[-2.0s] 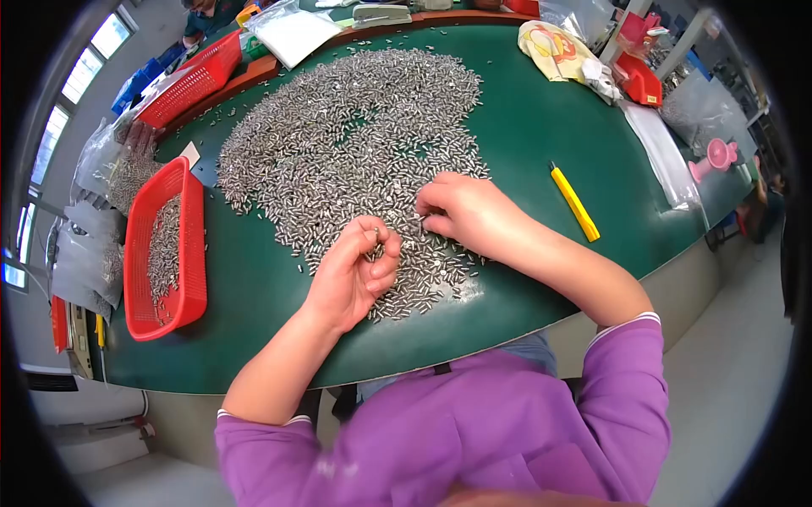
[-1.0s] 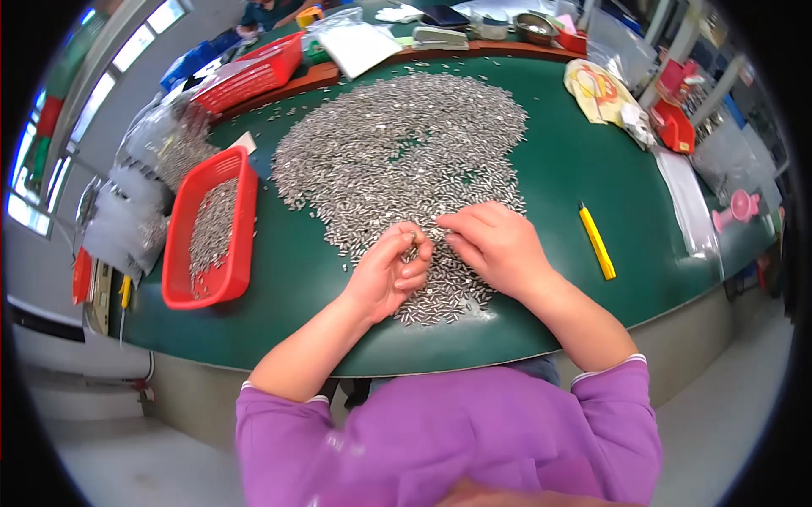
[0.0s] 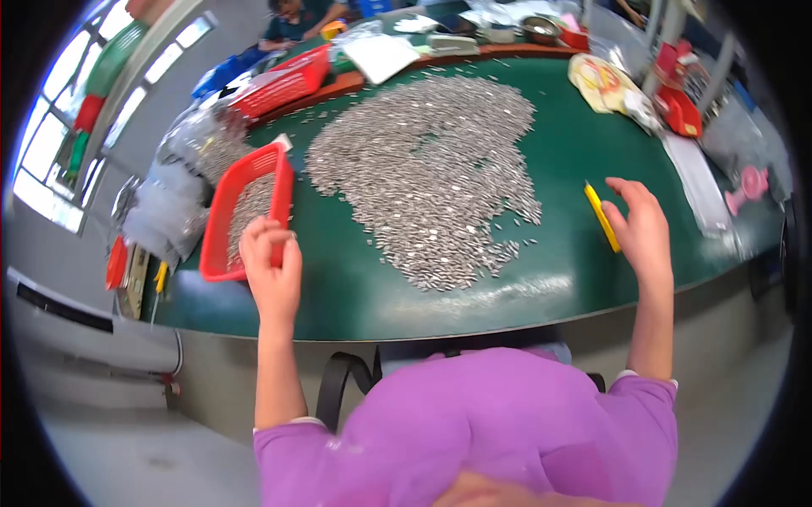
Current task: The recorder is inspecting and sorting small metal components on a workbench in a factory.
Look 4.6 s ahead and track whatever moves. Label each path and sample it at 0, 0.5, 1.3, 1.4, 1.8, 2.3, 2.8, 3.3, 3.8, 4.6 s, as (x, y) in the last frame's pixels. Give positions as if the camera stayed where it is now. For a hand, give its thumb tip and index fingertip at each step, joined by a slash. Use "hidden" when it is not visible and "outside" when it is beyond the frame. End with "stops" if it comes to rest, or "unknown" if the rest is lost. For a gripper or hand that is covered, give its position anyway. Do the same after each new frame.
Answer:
yellow utility knife: (601, 217) (601, 213) (467, 323) (464, 324) (462, 322) (589, 258) (624, 228) (617, 219) stops
small metal pin: hidden (440, 311) (442, 317) (442, 317) (443, 318) (410, 325) hidden hidden hidden hidden
left hand: (292, 242)/(288, 240) (433, 318)/(436, 311) (434, 321)/(432, 319) (434, 322)/(431, 321) (431, 323)/(431, 320) (408, 328)/(409, 324) (454, 359)/(459, 354) (438, 217)/(443, 210) (449, 231)/(454, 226) (399, 201)/(414, 206)
right hand: (610, 204)/(614, 183) (602, 225)/(607, 214) (491, 359)/(475, 322) (489, 361)/(475, 323) (492, 365)/(474, 322) (589, 275)/(591, 233) (624, 240)/(625, 209) (509, 274)/(509, 267) (476, 235)/(474, 226) (475, 283)/(462, 252)

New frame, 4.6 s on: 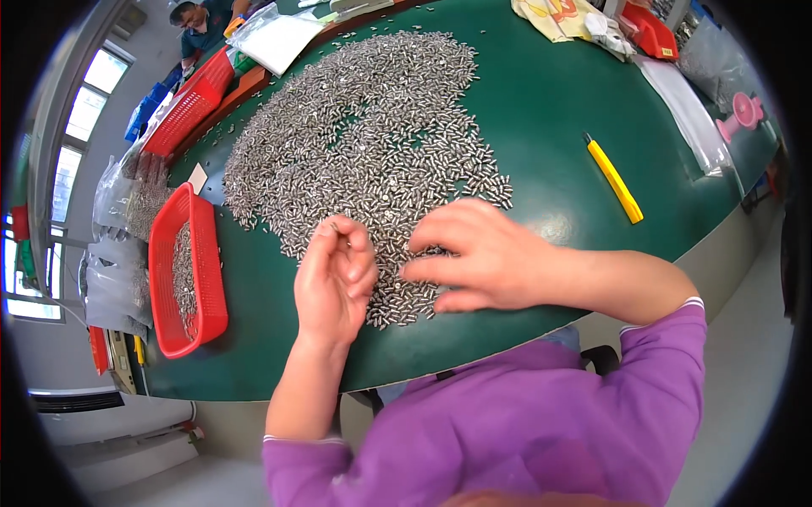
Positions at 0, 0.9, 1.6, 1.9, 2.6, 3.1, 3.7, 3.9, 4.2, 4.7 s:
handful of small metal pins: hidden hidden hidden (417, 233) (404, 234) (398, 225) (412, 230) (397, 230) stops
left hand: (323, 223)/(343, 226) (266, 212)/(277, 210) (326, 218)/(336, 218) (407, 248)/(420, 243) (411, 234)/(414, 233) (392, 216)/(407, 223) (404, 224)/(412, 226) (392, 219)/(404, 227) (395, 222)/(410, 222) (392, 216)/(408, 225)
right hand: (445, 303)/(419, 273) (372, 334)/(368, 322) (479, 183)/(469, 157) (436, 214)/(424, 189) (423, 238)/(388, 225) (439, 202)/(433, 188) (427, 218)/(408, 193) (438, 209)/(428, 191) (425, 212)/(420, 203) (435, 211)/(426, 193)

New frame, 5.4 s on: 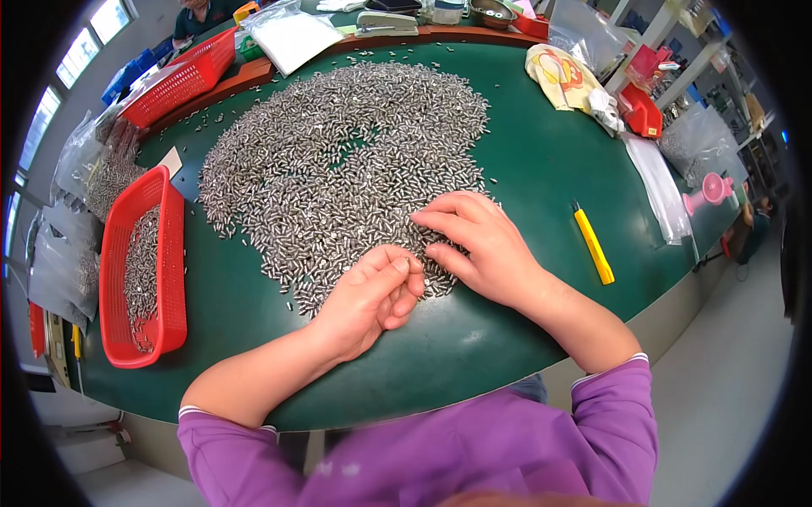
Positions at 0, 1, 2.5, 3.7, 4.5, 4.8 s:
right hand: (433, 251)/(421, 226) (433, 250)/(429, 234) (426, 272)/(424, 248) (429, 257)/(425, 246) (430, 250)/(432, 240) (428, 260)/(427, 248)

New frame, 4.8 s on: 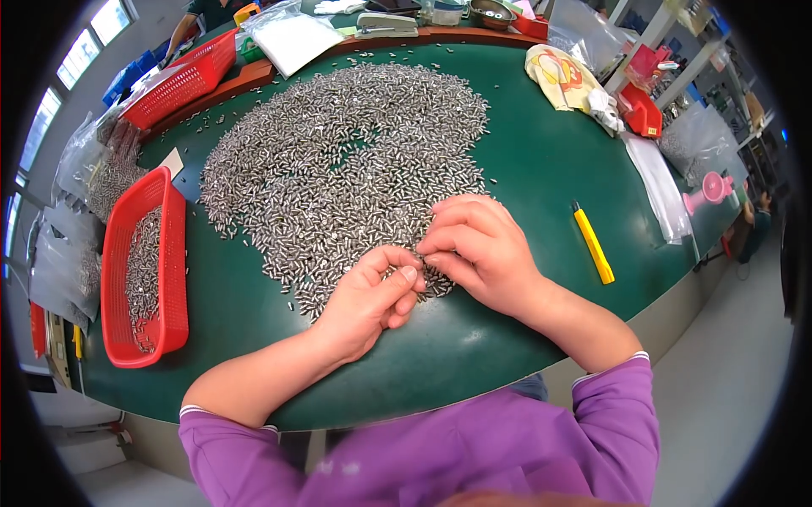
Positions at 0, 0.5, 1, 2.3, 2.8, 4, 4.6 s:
left hand: (413, 270)/(417, 263) (400, 257)/(421, 265) (413, 270)/(419, 262) (408, 263)/(420, 267) (411, 269)/(422, 263) (408, 266)/(422, 264) (391, 250)/(416, 262)
right hand: (429, 260)/(428, 248) (447, 242)/(443, 228) (427, 276)/(416, 257) (446, 245)/(439, 225) (430, 257)/(428, 247) (430, 267)/(411, 239) (438, 242)/(434, 225)

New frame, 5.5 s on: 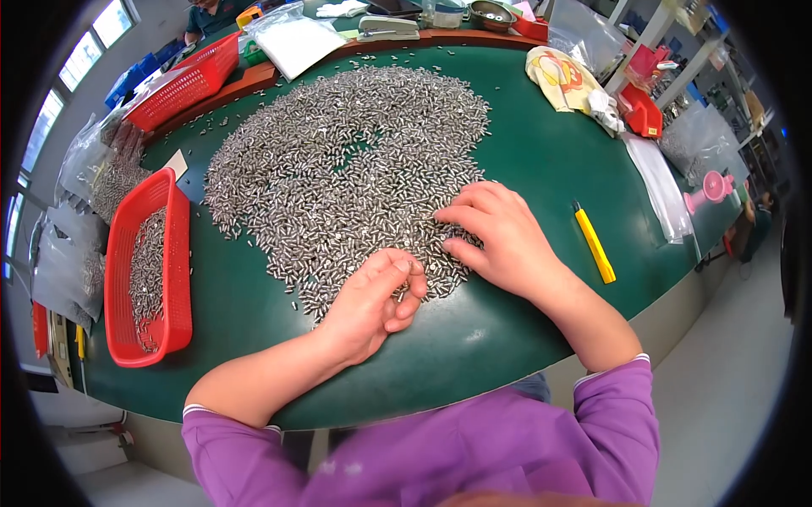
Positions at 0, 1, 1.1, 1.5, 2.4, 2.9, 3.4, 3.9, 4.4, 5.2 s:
handful of small metal pins: (401, 288) (401, 283) (402, 281) (412, 275) (405, 279) (395, 279) (392, 273) (391, 264) stops
left hand: (406, 261)/(416, 264) (404, 257)/(421, 266) (402, 255)/(421, 265) (418, 272)/(422, 261) (407, 261)/(425, 264) (394, 255)/(405, 254) (396, 246)/(404, 245) (392, 232)/(407, 240) (384, 243)/(401, 243) (383, 243)/(401, 246)
right hand: (452, 245)/(445, 222) (444, 247)/(435, 232) (440, 245)/(437, 235) (426, 271)/(422, 262) (437, 246)/(433, 234) (432, 248)/(426, 234) (432, 231)/(434, 220) (427, 225)/(414, 205) (423, 227)/(425, 217) (426, 238)/(421, 222)

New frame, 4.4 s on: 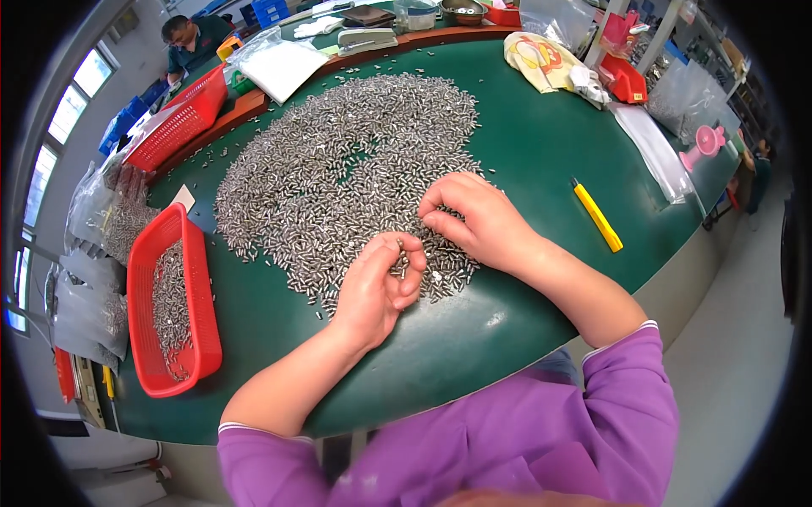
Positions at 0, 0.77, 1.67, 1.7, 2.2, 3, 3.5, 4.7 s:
handful of small metal pins: (400, 262) (401, 267) (402, 277) (402, 278) (395, 274) stops
left hand: (395, 244)/(412, 242) (395, 245)/(412, 245) (398, 249)/(412, 245) (401, 252)/(413, 245) (385, 240)/(405, 251) (384, 246)/(399, 247) stops
right hand: (430, 225)/(431, 215) (435, 234)/(428, 221) (427, 226)/(418, 211) (424, 230)/(413, 212) (431, 241)/(415, 223) (432, 244)/(426, 232) (423, 256)/(418, 248) (432, 244)/(430, 237)

